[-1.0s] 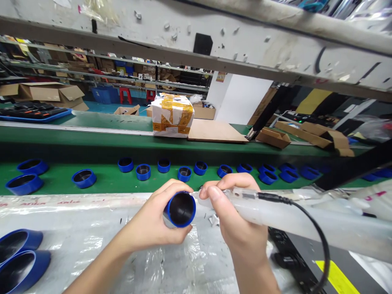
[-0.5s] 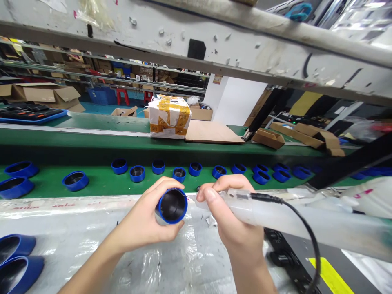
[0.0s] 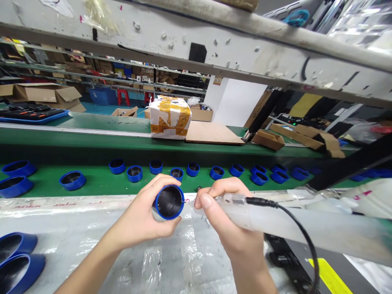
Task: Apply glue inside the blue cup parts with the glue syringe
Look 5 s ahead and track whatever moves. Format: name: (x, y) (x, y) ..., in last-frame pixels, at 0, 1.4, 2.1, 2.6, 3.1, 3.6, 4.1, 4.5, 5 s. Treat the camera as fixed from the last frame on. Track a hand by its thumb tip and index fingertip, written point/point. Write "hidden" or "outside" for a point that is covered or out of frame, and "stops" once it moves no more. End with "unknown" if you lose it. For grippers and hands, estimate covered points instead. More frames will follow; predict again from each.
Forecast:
translucent glue syringe with black cable: (282, 219) (273, 229) (278, 230) (283, 229) (296, 224) (289, 219) (261, 202) (254, 195) (265, 198)
blue cup with black interior: (169, 203) (171, 206) (174, 216) (177, 221) (178, 221) (170, 204) (62, 174) (74, 169) (52, 177)
blue cup with black interior: (135, 173) (135, 173) (135, 173) (135, 173) (135, 173) (135, 173) (135, 173) (135, 173) (93, 165)
left hand: (175, 212)/(181, 189) (177, 222)/(184, 195) (181, 228)/(189, 210) (179, 236)/(194, 211) (179, 236)/(193, 212) (175, 212)/(178, 188) (91, 173)/(79, 172) (91, 176)/(78, 174) (106, 175)/(97, 173)
right hand: (198, 194)/(207, 198) (178, 212)/(185, 214) (184, 209)/(195, 212) (192, 202)/(202, 207) (204, 194)/(215, 200) (219, 186)/(223, 188) (215, 174)/(217, 181) (211, 172)/(212, 183) (217, 174)/(217, 183)

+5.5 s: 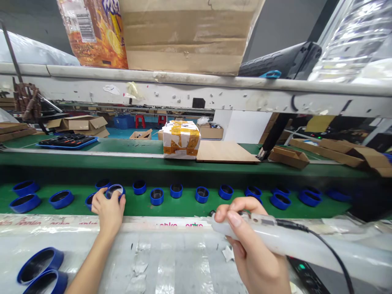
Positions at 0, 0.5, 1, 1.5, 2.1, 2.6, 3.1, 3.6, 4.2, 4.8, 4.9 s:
translucent glue syringe with black cable: (291, 241) (290, 261) (281, 240) (281, 240) (283, 253) (274, 248) (274, 253) (270, 255) (270, 256) (272, 254) (273, 252)
blue cup with black interior: (115, 194) (180, 226) (185, 236) (183, 232) (176, 225) (173, 220) (171, 221) (174, 224) (180, 233) (184, 241) (184, 241)
left hand: (122, 193)/(118, 191) (190, 241)/(188, 208) (192, 256)/(201, 223) (188, 251)/(199, 224) (181, 239)/(190, 215) (179, 236)/(187, 211) (177, 237)/(186, 213) (179, 243)/(189, 216) (191, 255)/(198, 227) (192, 265)/(204, 237) (192, 268)/(204, 238)
right hand: (227, 207)/(229, 217) (230, 216)/(231, 217) (213, 212)/(218, 217) (212, 210)/(215, 218) (203, 218)/(208, 224) (197, 220)/(202, 227) (191, 227)/(195, 233) (186, 235)/(191, 240) (185, 237)/(191, 242) (192, 227)/(201, 232) (195, 226)/(202, 230)

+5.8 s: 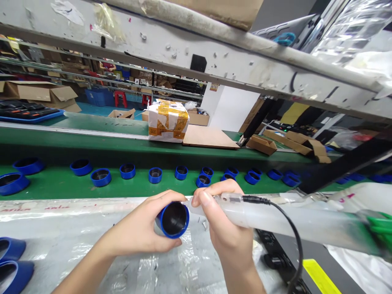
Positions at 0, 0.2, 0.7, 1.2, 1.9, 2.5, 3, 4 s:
translucent glue syringe with black cable: (276, 216) (266, 211) (244, 204) (238, 204) (267, 212) (267, 216) (271, 217) (266, 225)
blue cup with black interior: (173, 219) (164, 210) (50, 181) (40, 183) stops
blue cup with black interior: (100, 177) (100, 177) (100, 177) (99, 174) (159, 197) (172, 215) (171, 214) (161, 205)
left hand: (174, 238)/(188, 209) (174, 226)/(180, 195) (73, 176)/(56, 173) (110, 173)/(106, 169) (173, 220)/(170, 187) (176, 238)/(184, 206) (173, 237)/(181, 208) (165, 221)/(171, 197)
right hand: (197, 191)/(200, 200) (204, 186)/(206, 184) (206, 182)/(206, 184) (201, 184)/(201, 191) (202, 191)/(212, 192) (195, 192)/(203, 195) (197, 191)/(203, 197) (189, 199)/(194, 205)

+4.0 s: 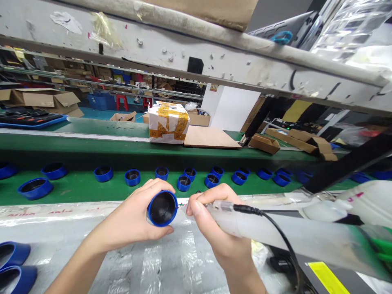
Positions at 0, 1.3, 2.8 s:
blue cup with black interior: (162, 208) (162, 209) (174, 227)
left hand: (168, 223)/(173, 200) (168, 223)/(174, 201) (178, 250)/(188, 222)
right hand: (191, 201)/(196, 207) (176, 214)/(181, 221) (181, 208)/(190, 211)

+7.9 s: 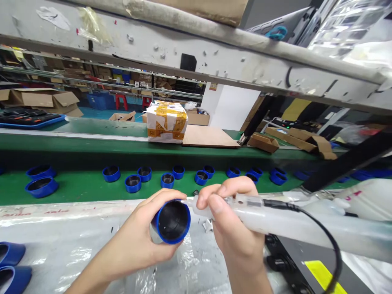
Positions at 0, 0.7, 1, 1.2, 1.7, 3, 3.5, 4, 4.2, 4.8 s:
translucent glue syringe with black cable: (282, 220) (292, 231) (289, 231) (289, 233) (289, 248) (282, 263) (285, 257) (292, 248) (297, 242) (304, 239)
blue cup with black interior: (171, 221) (170, 219) (167, 217) (163, 215) (158, 217) (169, 223) (174, 230) (178, 234) stops
left hand: (175, 234)/(187, 203) (164, 233)/(185, 203) (161, 230)/(181, 202) (157, 227)/(179, 199) (156, 226)/(175, 195) (168, 240)/(188, 206) (173, 246)/(191, 221) (176, 250)/(195, 223) (177, 251)/(194, 224) (176, 250)/(195, 216)
right hand: (212, 196)/(223, 197) (199, 198)/(215, 201) (198, 198)/(212, 203) (195, 201)/(209, 206) (188, 213)/(197, 217) (172, 234)/(184, 239) (181, 227)/(190, 231) (190, 218)/(205, 223) (194, 211)/(210, 215) (200, 205)/(213, 212)

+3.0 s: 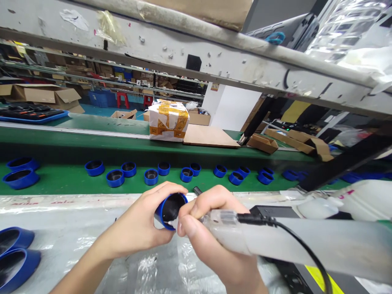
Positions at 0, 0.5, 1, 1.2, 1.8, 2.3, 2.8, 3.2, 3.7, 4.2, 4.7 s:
translucent glue syringe with black cable: (273, 238) (276, 234) (282, 225) (286, 221) (292, 219) (257, 195) (246, 189) (246, 196) (254, 201) (262, 199) (268, 202)
blue cup with black interior: (173, 210) (176, 217) (180, 221) (180, 222) (180, 221) (67, 163) (61, 179) stops
blue cup with black interior: (115, 178) (115, 178) (115, 178) (115, 178) (115, 178) (115, 178) (84, 173) (149, 179) (176, 209) stops
left hand: (170, 228)/(190, 198) (175, 234)/(192, 211) (178, 237)/(195, 213) (178, 238)/(195, 214) (177, 238)/(196, 207) (96, 163)/(85, 155) (105, 173)/(99, 165) (155, 192)/(156, 167) (179, 226)/(188, 197) (175, 228)/(189, 199) (169, 227)/(188, 198)
right hand: (176, 217)/(187, 221) (184, 211)/(193, 215) (192, 204)/(207, 207) (196, 198)/(211, 200) (202, 193)/(213, 199) (229, 174)/(235, 170) (216, 172)/(217, 176) (199, 176)/(203, 179) (189, 184)/(200, 185) (195, 183)/(207, 184) (198, 183)/(208, 186)

